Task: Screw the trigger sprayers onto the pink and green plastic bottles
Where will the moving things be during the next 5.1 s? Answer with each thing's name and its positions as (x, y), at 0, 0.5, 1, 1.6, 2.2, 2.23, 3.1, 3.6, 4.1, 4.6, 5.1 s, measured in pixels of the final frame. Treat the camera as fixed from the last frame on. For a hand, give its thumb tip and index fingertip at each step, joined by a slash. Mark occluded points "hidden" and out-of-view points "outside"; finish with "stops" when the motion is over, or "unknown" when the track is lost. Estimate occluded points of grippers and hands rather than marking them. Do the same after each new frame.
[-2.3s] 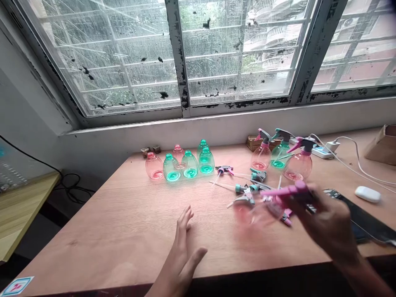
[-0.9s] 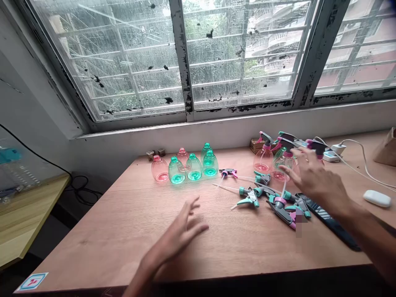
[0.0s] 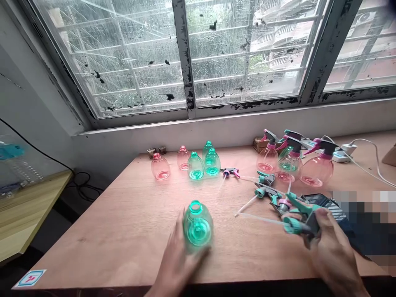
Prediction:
green plastic bottle: (198, 224) (207, 228) (217, 234) (228, 238) (231, 238) (230, 239) (229, 241) (228, 239) (227, 241) stops
teal and grey trigger sprayer: (304, 223) (293, 217) (278, 229) (280, 233) (286, 238) (286, 238) (284, 239) (281, 239) (284, 241) (284, 244) (283, 246)
left hand: (206, 242)/(187, 208) (204, 241)/(194, 218) (209, 246)/(197, 214) (226, 264)/(208, 213) (225, 265)/(206, 213) (225, 266)/(206, 213) (228, 272)/(204, 213) (222, 267)/(203, 213) (226, 274)/(202, 213) (227, 277)/(201, 214) (223, 271)/(199, 213)
right hand: (312, 209)/(296, 203) (292, 210)/(286, 208) (267, 237)/(260, 227) (260, 243)/(255, 232) (259, 239)/(263, 247) (259, 240)/(263, 246) (257, 243)/(259, 240) (258, 243)/(256, 234) (261, 247)/(258, 241) (260, 248)/(259, 244) (258, 250)/(260, 246)

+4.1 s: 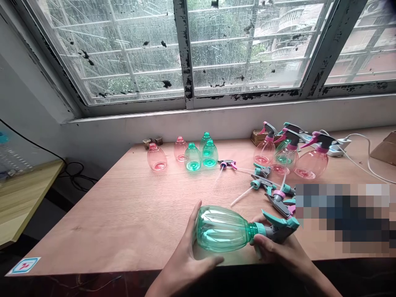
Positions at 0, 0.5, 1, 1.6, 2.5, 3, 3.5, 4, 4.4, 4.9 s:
green plastic bottle: (222, 229) (221, 229) (222, 231) (222, 231) (222, 230) (222, 227) (223, 224) stops
left hand: (221, 259)/(198, 202) (221, 262)/(198, 203) (218, 256)/(195, 203) (218, 257)/(206, 208) (216, 250)/(203, 205) (215, 248)/(201, 204) (213, 245)/(200, 203) (214, 244)/(200, 203) (212, 242)/(201, 204) (209, 239)/(201, 205)
right hand: (255, 233)/(252, 229) (254, 235)/(252, 231) (251, 236)/(253, 233) (251, 235)/(253, 228) (251, 235)/(252, 228) (251, 236)/(251, 228) (252, 232)/(251, 228) (253, 229)/(249, 226) (254, 229)/(248, 223) (254, 229)/(248, 221)

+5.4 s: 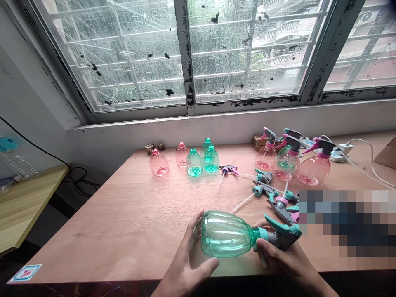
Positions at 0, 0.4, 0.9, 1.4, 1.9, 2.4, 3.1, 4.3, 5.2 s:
left hand: (215, 260)/(203, 213) (217, 260)/(203, 212) (214, 258)/(201, 212) (212, 253)/(202, 212) (208, 249)/(204, 215) (215, 259)/(207, 214) (216, 274)/(202, 213) (220, 265)/(203, 211) (217, 260)/(201, 212)

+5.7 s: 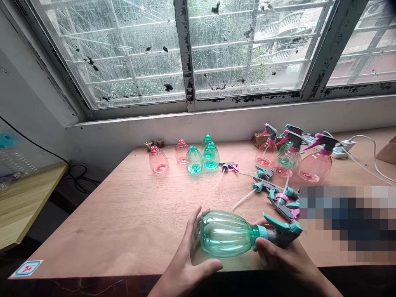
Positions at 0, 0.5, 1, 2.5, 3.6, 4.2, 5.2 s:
green plastic bottle: (226, 233) (225, 234) (225, 236) (229, 234) (223, 235) (227, 231) (222, 260)
teal and grey trigger sprayer: (280, 233) (279, 233) (280, 235) (281, 231) (276, 236) (282, 238) (293, 276)
left hand: (218, 261)/(201, 208) (217, 264)/(199, 210) (218, 262)/(201, 210) (220, 262)/(204, 211) (215, 249)/(199, 209) (217, 254)/(203, 209) (197, 247)/(203, 225)
right hand: (257, 236)/(253, 228) (256, 238)/(252, 228) (258, 240)/(252, 233) (258, 237)/(255, 233) (254, 241)/(251, 233) (258, 241)/(255, 236) (256, 246)/(262, 262)

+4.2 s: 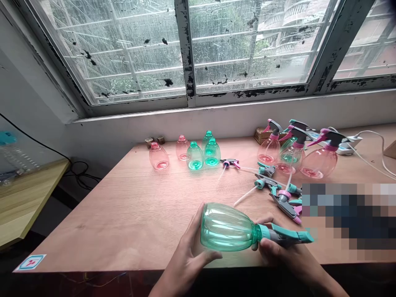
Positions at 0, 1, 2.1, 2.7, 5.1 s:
green plastic bottle: (228, 228) (221, 256) hidden (251, 148) (251, 148)
teal and grey trigger sprayer: (285, 236) (292, 274) hidden (253, 127) (253, 127)
left hand: (218, 251)/(203, 206) (197, 244)/(203, 222) (220, 242)/(217, 212) (221, 241)/(218, 214) (221, 240)/(221, 217)
right hand: (259, 239)/(256, 233) (258, 243)/(264, 260) unknown

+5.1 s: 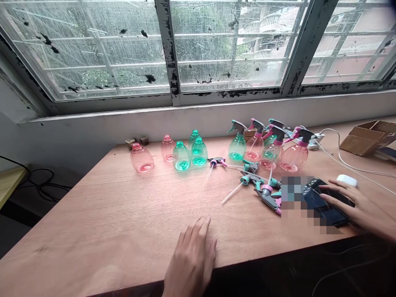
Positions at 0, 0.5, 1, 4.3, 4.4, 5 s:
left hand: (211, 242)/(210, 219) (211, 242)/(211, 218) (212, 242)/(211, 219) (212, 241)/(211, 218) (212, 241)/(211, 218) (190, 159)/(172, 141)

